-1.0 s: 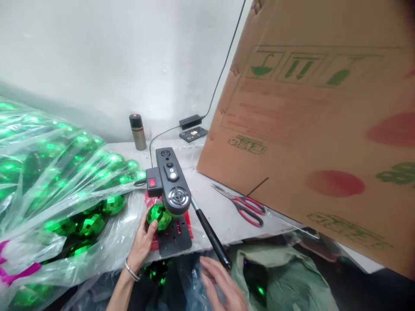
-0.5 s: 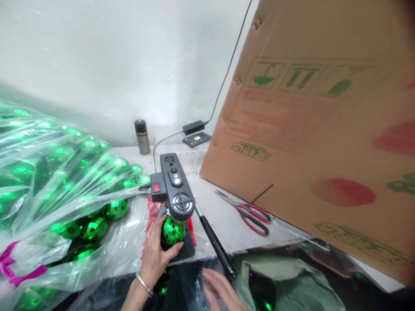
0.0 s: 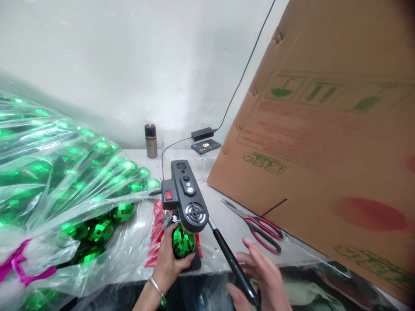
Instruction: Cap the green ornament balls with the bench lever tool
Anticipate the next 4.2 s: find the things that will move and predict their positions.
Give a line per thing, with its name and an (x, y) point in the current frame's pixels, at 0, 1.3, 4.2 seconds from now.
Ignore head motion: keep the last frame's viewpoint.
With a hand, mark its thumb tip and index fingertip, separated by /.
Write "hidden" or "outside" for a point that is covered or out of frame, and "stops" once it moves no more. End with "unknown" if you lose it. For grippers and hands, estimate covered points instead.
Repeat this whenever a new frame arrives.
green faceted ornament ball: (123, 211) (123, 211) (147, 231)
black-handled bench tool lever: (232, 263) (221, 254) hidden
left hand: (188, 252)/(176, 226) (189, 252)/(177, 227) (142, 224)/(148, 216)
right hand: (230, 278)/(235, 253) (224, 257)/(212, 279) unknown

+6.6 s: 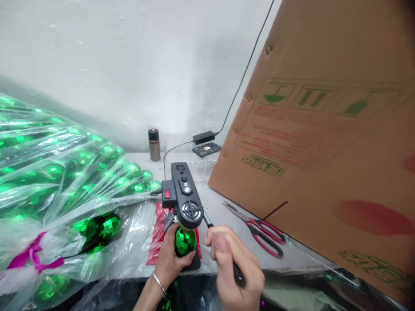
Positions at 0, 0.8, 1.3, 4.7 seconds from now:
green faceted ornament ball: (110, 226) (110, 226) (110, 226) (152, 225)
black-handled bench tool lever: (224, 249) (219, 257) (219, 257) (218, 252)
left hand: (190, 250)/(180, 225) (189, 250)/(178, 225) (188, 252)/(178, 226) (155, 230)/(153, 212)
right hand: (216, 235)/(209, 258) (218, 252)/(206, 271) (217, 253)/(206, 271) (217, 247)/(211, 275)

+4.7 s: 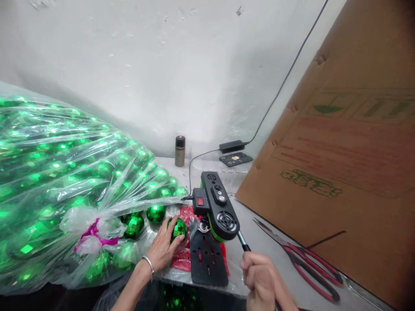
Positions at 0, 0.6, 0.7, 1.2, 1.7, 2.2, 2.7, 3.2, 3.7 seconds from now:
green faceted ornament ball: (178, 229) (190, 242) (195, 245) (207, 248) (209, 249) (200, 242) (212, 251) stops
black-handled bench tool lever: (257, 270) (266, 267) (267, 268) (266, 269) (268, 268) (266, 267) (268, 270) (259, 276) (259, 277)
left hand: (179, 234)/(177, 216) (189, 242)/(180, 228) (197, 248)/(183, 229) (208, 260)/(194, 232) (212, 264)/(198, 231) (197, 246)/(188, 227) (213, 262)/(201, 234) (213, 265)/(202, 235) (214, 265)/(203, 235)
right hand: (256, 265)/(248, 293) (261, 248)/(254, 279) (260, 249)/(252, 278) (260, 254)/(251, 278) (260, 250)/(249, 274) (259, 251)/(249, 276) (258, 253)/(249, 276) (258, 271)/(245, 294) (259, 272)/(244, 294)

